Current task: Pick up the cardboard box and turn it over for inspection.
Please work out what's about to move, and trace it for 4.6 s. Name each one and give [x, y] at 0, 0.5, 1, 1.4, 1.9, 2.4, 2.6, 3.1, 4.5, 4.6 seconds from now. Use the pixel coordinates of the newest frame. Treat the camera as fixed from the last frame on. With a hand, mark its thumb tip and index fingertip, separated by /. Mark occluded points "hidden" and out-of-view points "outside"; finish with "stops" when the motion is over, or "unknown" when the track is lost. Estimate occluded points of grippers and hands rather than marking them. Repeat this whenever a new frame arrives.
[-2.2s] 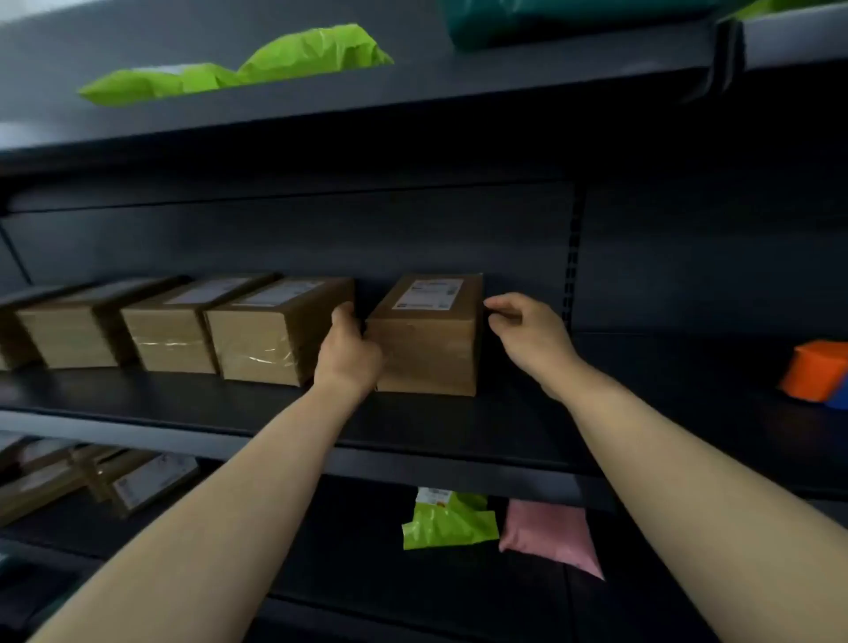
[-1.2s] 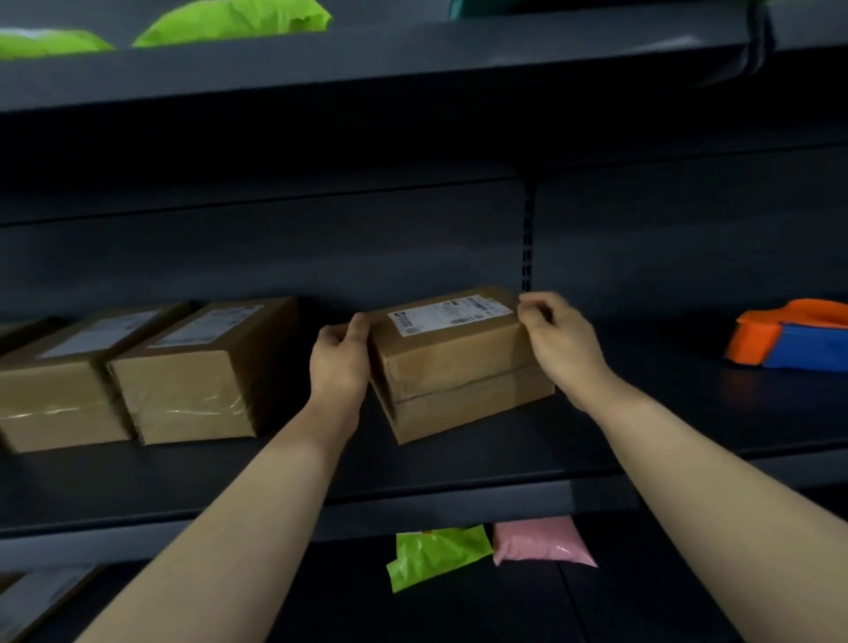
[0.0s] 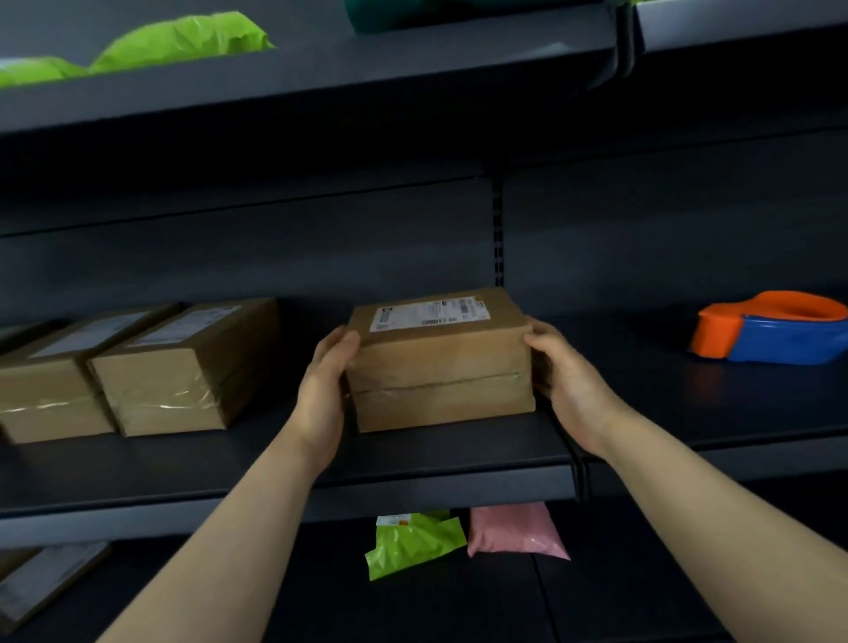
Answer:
brown cardboard box with a small hole: [440, 361] [439, 329] [441, 344] [442, 344] [438, 333] [434, 360] [432, 360] [428, 367] [429, 350] [429, 350]
left hand: [362, 327]/[361, 327] [309, 301]/[362, 312] [367, 346]/[373, 332] [376, 365]/[367, 336] [344, 328]/[352, 336] [352, 317]/[353, 323] [354, 320]/[321, 323] [351, 331]/[381, 338] [648, 329]/[671, 309] [676, 327]/[697, 305]
right hand: [522, 333]/[507, 315] [535, 284]/[513, 305] [534, 316]/[526, 324] [529, 320]/[524, 322] [533, 282]/[516, 332] [520, 318]/[518, 363] [518, 329]/[527, 386] [479, 373]/[506, 346] [782, 366]/[747, 351] [825, 362]/[792, 337]

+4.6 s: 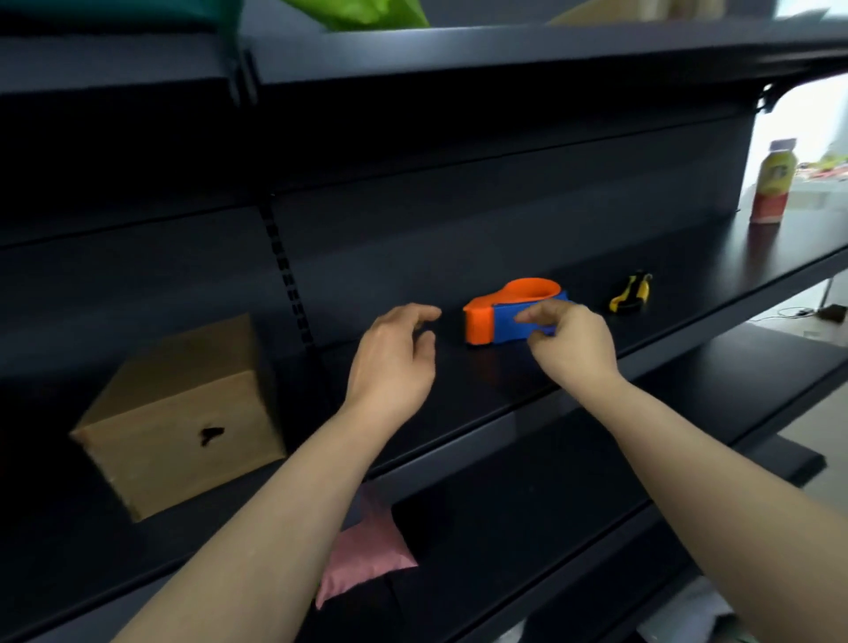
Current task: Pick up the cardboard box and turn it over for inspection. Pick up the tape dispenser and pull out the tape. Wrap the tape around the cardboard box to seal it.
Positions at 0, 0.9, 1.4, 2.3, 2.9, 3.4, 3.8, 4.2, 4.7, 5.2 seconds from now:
blue and orange tape dispenser: [514, 312] [488, 297] [414, 293] [84, 594] [98, 530] [19, 563] outside outside outside outside
left hand: [425, 329]/[439, 306] [454, 331]/[460, 321] [415, 307]/[420, 320] outside [53, 617]/[42, 525] outside outside outside outside outside
right hand: [539, 332]/[517, 317] [501, 307]/[508, 289] [425, 334]/[413, 323] [201, 470]/[196, 477] [239, 446]/[236, 446] [306, 413]/[301, 420] [303, 411]/[309, 401] [286, 413]/[296, 396] [287, 408]/[300, 395] [286, 404]/[297, 391]

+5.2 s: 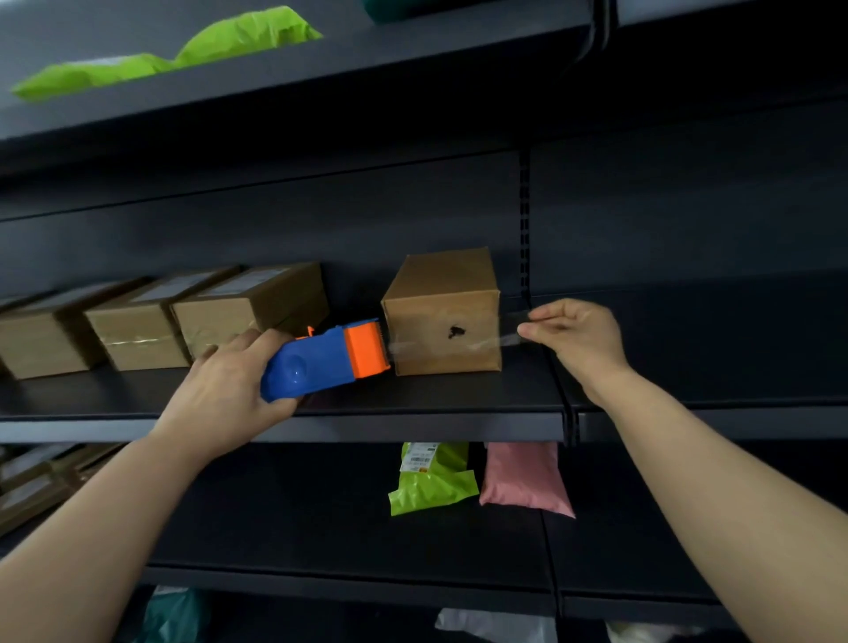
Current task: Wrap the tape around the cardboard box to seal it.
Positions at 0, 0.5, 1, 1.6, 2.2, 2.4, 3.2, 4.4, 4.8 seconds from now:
blue and orange tape dispenser: [323, 361] [326, 355] [328, 353] [328, 354] [325, 358] [320, 358] [308, 352] [341, 342] [342, 342]
left hand: [295, 399]/[293, 347] [300, 394]/[300, 343] [300, 391]/[302, 342] [305, 391]/[303, 343] [302, 392]/[299, 339] [295, 395]/[295, 341] [278, 388]/[276, 343] [314, 381]/[306, 333] [314, 380]/[306, 331]
right hand: [516, 328]/[528, 319] [506, 321]/[519, 305] [498, 319]/[509, 297] [507, 307]/[515, 285] [448, 359]/[445, 276] [457, 367]/[449, 280] [468, 360]/[458, 277] [426, 282]/[457, 284] [392, 284]/[415, 293]

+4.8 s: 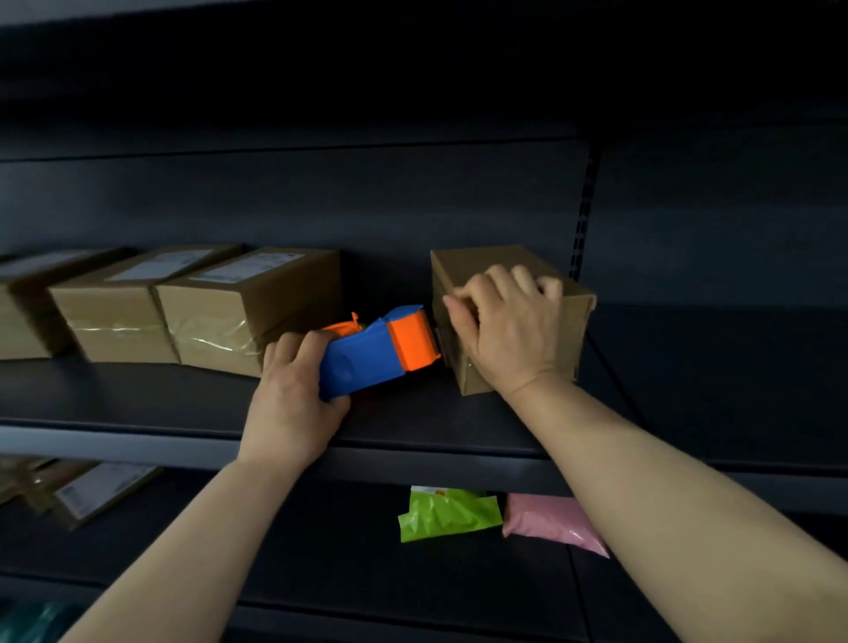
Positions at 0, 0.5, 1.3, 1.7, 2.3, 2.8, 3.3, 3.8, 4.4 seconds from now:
brown cardboard box with a small hole: [504, 316] [503, 319] [498, 321] [518, 328] [553, 335] stops
blue and orange tape dispenser: [375, 351] [374, 351] [387, 362] [448, 377] [381, 369] [375, 363] [313, 355] [323, 361] [388, 344]
left hand: [339, 395]/[332, 335] [339, 396]/[334, 335] [347, 407]/[356, 337] [396, 419]/[422, 343] [336, 413]/[355, 346] [338, 405]/[348, 337] [267, 401]/[283, 339] [280, 412]/[286, 353] [347, 382]/[346, 330]
right hand: [450, 288]/[471, 300] [502, 349]/[534, 278] [485, 297]/[470, 269] [550, 312]/[511, 282] [630, 313]/[581, 294] [627, 309]/[577, 286] [638, 312]/[587, 297] [636, 314]/[586, 297] [611, 295]/[596, 301]

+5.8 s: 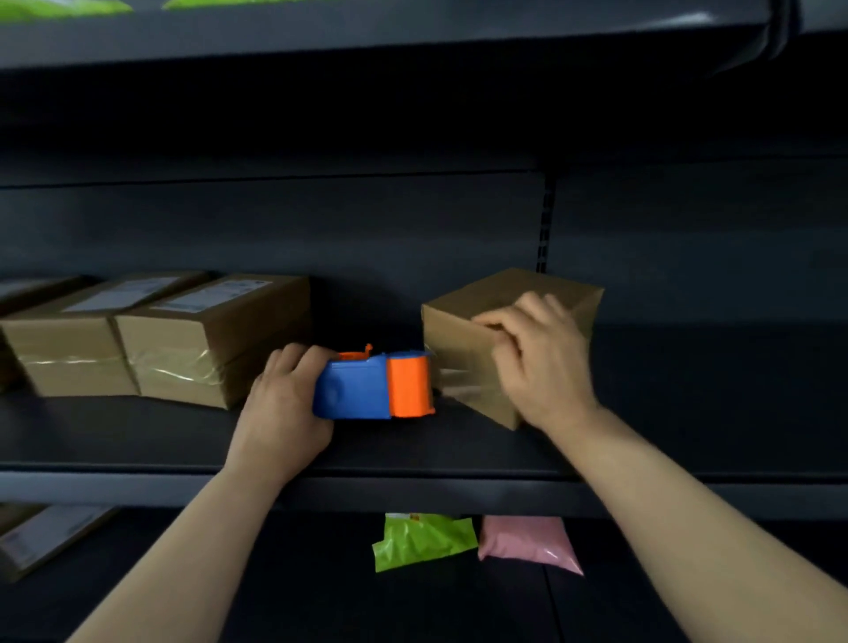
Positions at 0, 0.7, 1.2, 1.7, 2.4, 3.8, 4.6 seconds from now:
brown cardboard box with a small hole: [501, 345] [519, 352] [564, 361] [557, 358] [545, 364] [572, 378] [603, 371]
blue and orange tape dispenser: [371, 384] [394, 395] [403, 384] [458, 397] [482, 405] [383, 361] [439, 371]
left hand: [317, 416]/[332, 364] [349, 408]/[349, 363] [366, 403]/[361, 363] [413, 414]/[420, 364] [449, 438]/[455, 370] [346, 396]/[352, 341] [398, 402]/[406, 351]
right hand: [500, 331]/[481, 323] [493, 317]/[482, 296] [563, 333]/[532, 310] [572, 347]/[566, 339] [498, 289]/[518, 300] [583, 343]/[547, 314] [528, 329]/[548, 334]

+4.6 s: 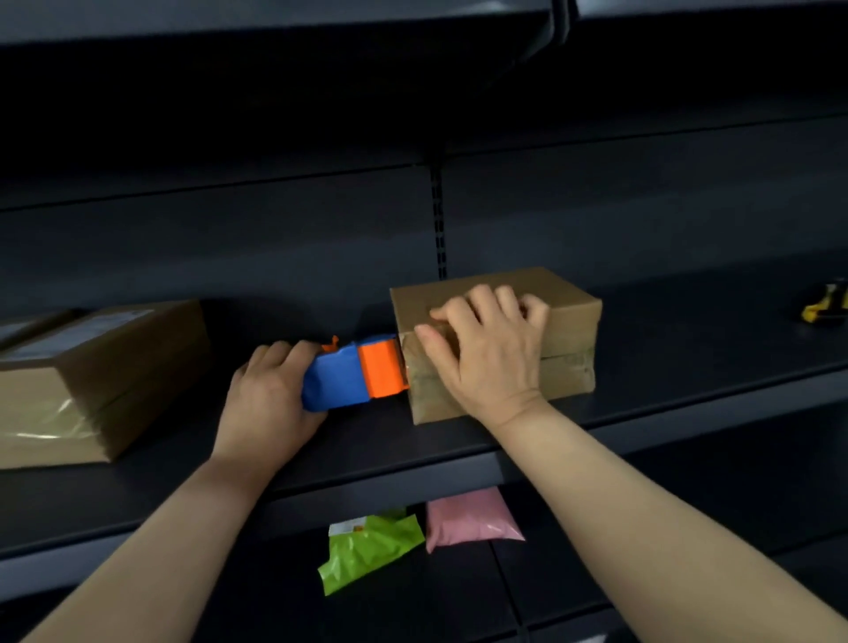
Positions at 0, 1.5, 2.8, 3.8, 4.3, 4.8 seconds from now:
brown cardboard box with a small hole: [496, 345] [517, 342] [515, 342] [507, 322] [521, 322] [502, 348]
blue and orange tape dispenser: [351, 374] [345, 369] [369, 363] [396, 364] [397, 365] [388, 368]
left hand: [314, 413]/[313, 360] [304, 401]/[310, 348] [318, 396]/[325, 344] [351, 392]/[355, 345] [357, 393]/[360, 347] [363, 384]/[359, 345]
right hand: [421, 316]/[444, 319] [506, 320]/[467, 305] [504, 316]/[467, 302] [461, 297]/[479, 296] [440, 297]/[458, 294] [496, 328]/[466, 309]

